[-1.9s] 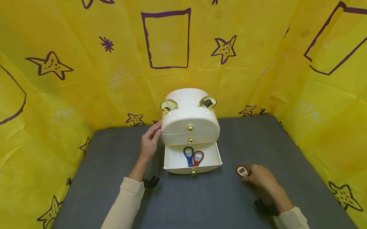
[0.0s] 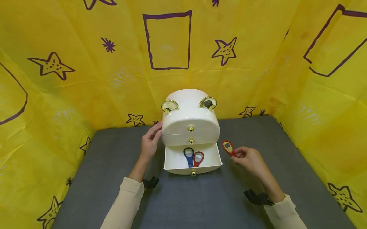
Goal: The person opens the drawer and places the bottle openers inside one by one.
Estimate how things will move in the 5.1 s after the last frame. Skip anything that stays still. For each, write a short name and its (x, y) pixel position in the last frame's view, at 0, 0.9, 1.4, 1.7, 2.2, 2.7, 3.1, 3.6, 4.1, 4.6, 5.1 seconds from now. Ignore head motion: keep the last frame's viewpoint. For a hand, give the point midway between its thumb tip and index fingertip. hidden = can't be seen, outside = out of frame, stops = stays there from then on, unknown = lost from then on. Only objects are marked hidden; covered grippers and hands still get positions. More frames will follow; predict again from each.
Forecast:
red bottle opener: (229, 149) (198, 136) (180, 149) (178, 152) (176, 156) (184, 158) (185, 154) stops
white drawer with gold knob: (193, 160) (193, 160) (193, 160) (193, 160) (193, 160) (193, 160) (193, 160) (193, 160) (193, 160) (193, 160) (192, 152)
right hand: (232, 158) (200, 146) (182, 158) (179, 161) (177, 165) (186, 161) (197, 176) (192, 186) (190, 179) (189, 178) (188, 167)

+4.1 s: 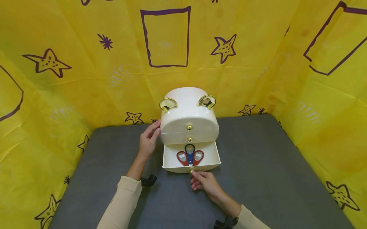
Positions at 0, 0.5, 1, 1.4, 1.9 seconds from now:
white drawer with gold knob: (192, 158) (192, 159) (191, 151) (189, 148) (190, 146)
right hand: (188, 178) (188, 176) (187, 166) (187, 158) (186, 153)

